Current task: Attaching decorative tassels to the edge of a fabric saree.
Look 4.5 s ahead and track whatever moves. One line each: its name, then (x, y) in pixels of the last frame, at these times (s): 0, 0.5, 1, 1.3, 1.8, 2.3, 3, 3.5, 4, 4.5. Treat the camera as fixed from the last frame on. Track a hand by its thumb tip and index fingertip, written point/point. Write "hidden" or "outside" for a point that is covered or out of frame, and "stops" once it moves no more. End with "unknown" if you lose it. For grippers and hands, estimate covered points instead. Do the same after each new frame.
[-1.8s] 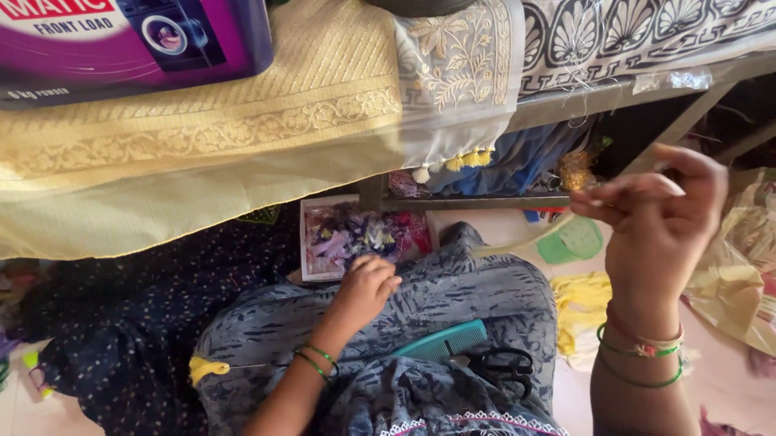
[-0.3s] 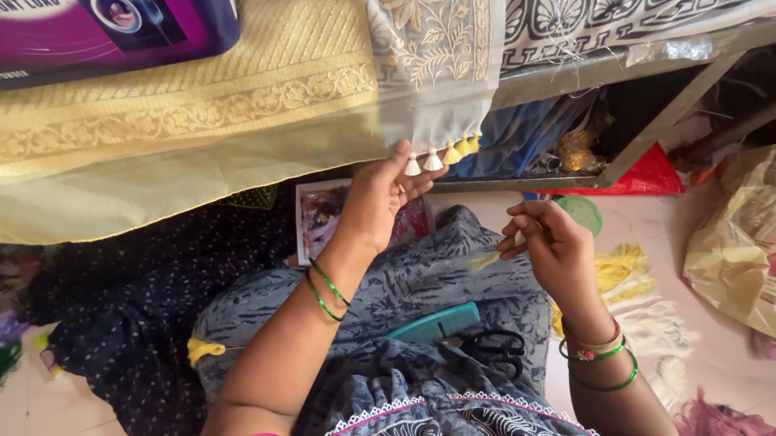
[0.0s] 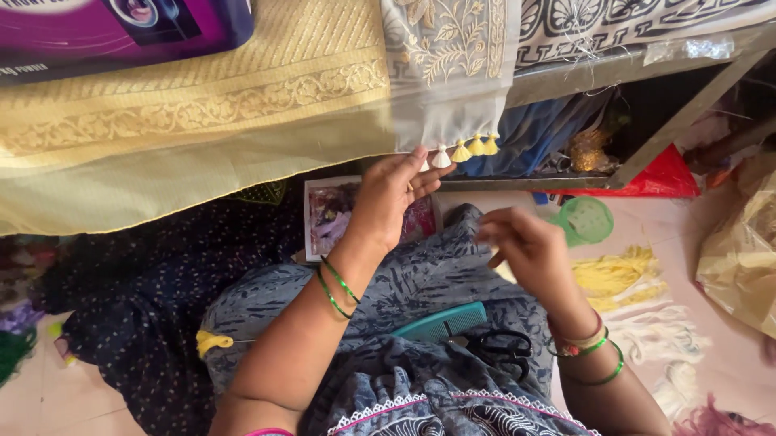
cream silk thread bundle: (503, 269) (427, 223) (476, 239) (462, 248) (440, 245) (398, 213) (394, 213) (413, 219) (400, 204) (409, 202)
sewing needle: hidden (438, 187) (474, 197) (441, 196) (438, 196) hidden hidden hidden (415, 165) (431, 165)
yellow saree with grey embroidered border: (319, 103) (323, 103) (304, 104) (319, 107) (303, 106) (316, 113) stops
left hand: (418, 150)/(438, 156) (417, 162)/(423, 160) (415, 160)/(418, 161) (428, 170)/(431, 166) (395, 161)/(400, 158) (396, 178)/(400, 171) (398, 173)/(406, 176) (415, 179)/(421, 169) (403, 168)/(410, 159) (410, 166)/(428, 163)
right hand: (496, 225)/(486, 218) (445, 200)/(444, 194) (481, 208)/(479, 206) (448, 213)/(446, 208) (446, 212)/(444, 210) (424, 185)/(418, 177) (415, 187)/(410, 180) (446, 170)/(451, 159) (424, 164)/(427, 157) (448, 149)/(454, 147)

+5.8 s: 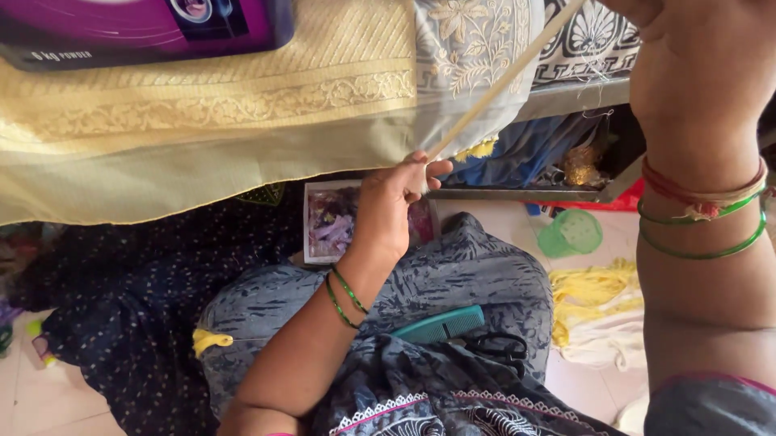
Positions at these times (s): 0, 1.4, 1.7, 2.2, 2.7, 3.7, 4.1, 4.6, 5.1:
teal plastic comb: (441, 325) (441, 325) (441, 325) (441, 325) (441, 325) (458, 334) (553, 199) (517, 203) (525, 172)
cream silk thread bundle: (497, 87) (417, 189) (425, 211) (425, 180) (430, 194) (424, 200) (422, 200) (419, 196) (417, 205)
left hand: (418, 158)/(433, 164) (409, 185)/(410, 179) (417, 170)/(425, 175) (425, 181)/(423, 176) (423, 166)/(424, 155) (428, 157)/(437, 152) (429, 159)/(439, 167) (422, 160)/(429, 167) (425, 157)/(430, 167)
right hand: outside (420, 161)/(409, 165) (427, 178)/(419, 171) (433, 160)/(426, 178) (439, 199)/(441, 185) (471, 334)/(463, 321) (536, 226)/(539, 202) (481, 213)/(463, 205) (479, 187)/(462, 170)

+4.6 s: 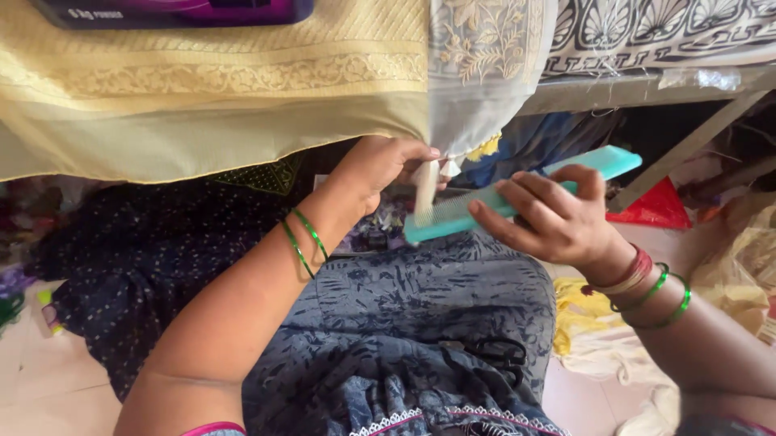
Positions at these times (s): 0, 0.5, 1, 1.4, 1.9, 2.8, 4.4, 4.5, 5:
teal plastic comb: (521, 194) (531, 164) (488, 280) (461, 303) stops
cream silk thread bundle: (426, 189) (423, 198) (429, 198) (440, 171) (438, 186) (430, 179) (432, 181) (434, 181) (443, 200)
left hand: (431, 153)/(439, 160) (435, 150)/(439, 161) (437, 158)/(444, 168) (444, 170)/(454, 179) (438, 159)/(444, 158) (430, 181)/(430, 177) (433, 159)/(439, 158) (434, 164)/(441, 166) (435, 158)/(444, 160)
right hand: (486, 209)/(469, 198) (487, 183)/(471, 163) (483, 299)/(456, 284) (476, 199)/(460, 184) (448, 168)/(434, 168) (442, 159)/(429, 163) outside (562, 91)/(545, 88) (478, 205)/(480, 200)

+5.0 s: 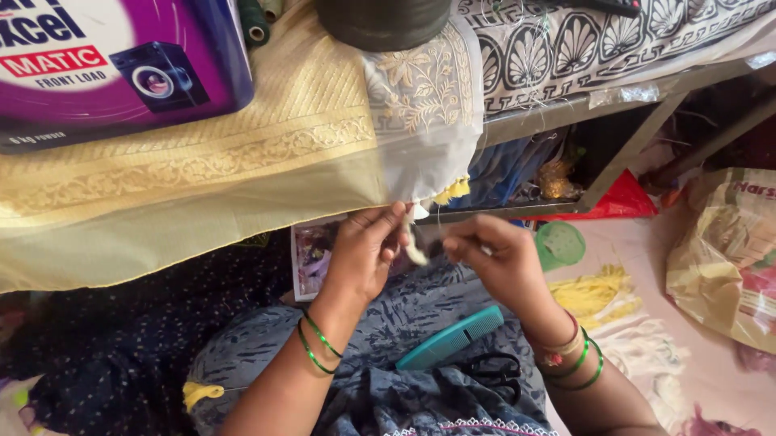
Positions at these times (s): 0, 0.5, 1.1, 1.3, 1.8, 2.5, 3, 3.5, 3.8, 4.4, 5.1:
cream silk thread bundle: (412, 243) (399, 232) (401, 228) (405, 233) (403, 245) (396, 251) (379, 252) (365, 242) (369, 213) (371, 246) (377, 246)
thin metallic tying thread: (440, 230) (426, 244) (400, 237) (416, 264) (402, 268) (383, 251) (391, 210) (367, 195) (367, 202) (391, 207) (385, 207)
left hand: (398, 206)/(406, 205) (389, 207)/(396, 206) (391, 210)/(399, 208) (398, 212)/(407, 213) (394, 211)/(408, 209) (392, 206)/(405, 209) (393, 215)/(396, 218) (372, 207)/(379, 202) (376, 203)/(370, 195) (382, 213)/(386, 208) (371, 205)/(369, 199)
right hand: (444, 245)/(445, 240) (499, 263)/(493, 263) (590, 229)/(581, 229) (479, 246)/(474, 230) (424, 279)/(408, 236) (408, 258)/(410, 238) (416, 191)/(401, 187) (364, 188)/(352, 178) (364, 181)/(358, 176) (414, 215)/(407, 210) (370, 188)/(367, 183)

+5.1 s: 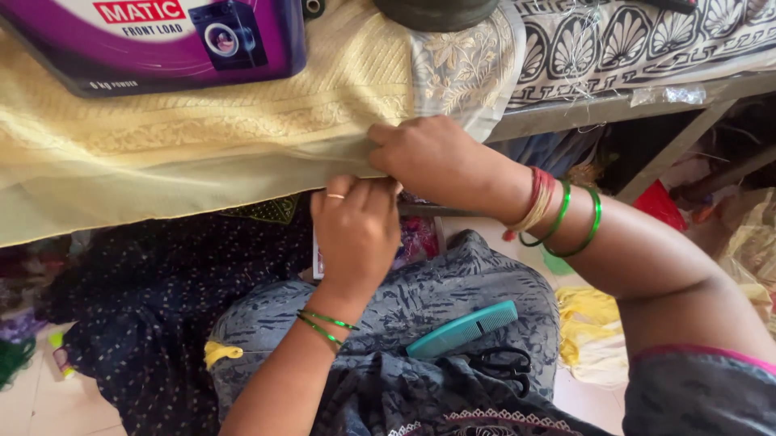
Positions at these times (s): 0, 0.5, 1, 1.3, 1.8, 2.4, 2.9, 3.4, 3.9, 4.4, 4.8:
cream silk thread bundle: (396, 229) (400, 229) (405, 231) (408, 232) (412, 216) (405, 223) (411, 230) (390, 213) (417, 220) (403, 229) (412, 220)
yellow saree with grey embroidered border: (339, 136) (324, 129) (328, 139) (327, 135) (339, 134) (341, 140) (330, 136) (331, 133) (331, 133) (332, 133) (340, 135)
left hand: (397, 186)/(396, 181) (394, 196)/(398, 193) (394, 194)/(392, 190) (406, 194)/(406, 192) (411, 207)/(404, 204) (408, 205)/(401, 203) (409, 204)/(404, 204) (409, 205)/(410, 199) (401, 203)/(401, 200) (409, 209)/(408, 203) (419, 223)/(417, 216)
right hand: (397, 170)/(395, 164) (428, 198)/(419, 189) (389, 180)/(385, 171) (409, 184)/(410, 174) (422, 190)/(418, 193) (420, 193)/(418, 196) (416, 190)/(415, 184) (436, 207)/(419, 195) (421, 211)/(401, 194) (427, 200)/(424, 192) (433, 185)/(436, 177)

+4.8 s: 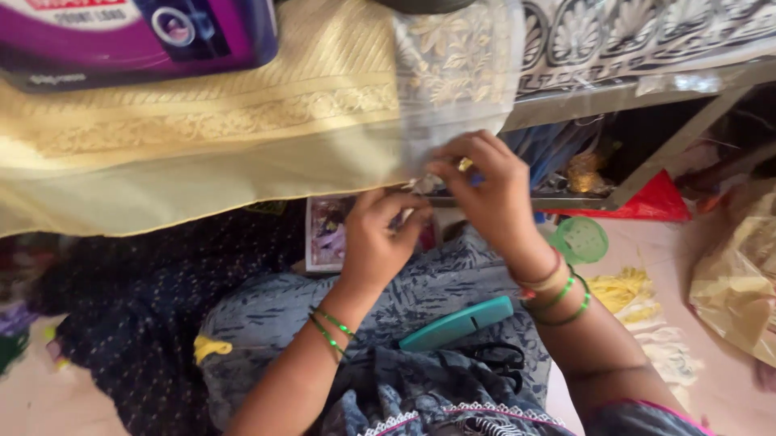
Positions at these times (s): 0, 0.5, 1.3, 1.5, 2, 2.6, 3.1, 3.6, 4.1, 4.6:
cream silk thread bundle: (410, 208) (423, 210) (423, 210) (423, 210) (423, 210) (423, 210) (423, 210) (423, 210) (423, 210) (416, 187)
thin metallic tying thread: (417, 183) (420, 174) (409, 175) (416, 175) (411, 176) (406, 167) (412, 173) (411, 176) (412, 183) (421, 206)
left hand: (420, 209)/(418, 202) (405, 192)/(431, 159) (389, 175)/(381, 180) (401, 174)/(400, 179) (406, 181)/(400, 180) (402, 177)/(394, 176) (410, 183)/(404, 181) (411, 187)/(409, 183) (392, 168)/(389, 172) (417, 201)/(417, 196)
right hand: (436, 169)/(439, 161) (440, 193)/(440, 184) (456, 194)/(432, 182) (440, 194)/(431, 185) (427, 178)/(418, 153) (427, 188)/(409, 165) (428, 187)/(423, 171) (429, 189)/(432, 169) (437, 178)/(445, 177) (431, 224)/(432, 223)

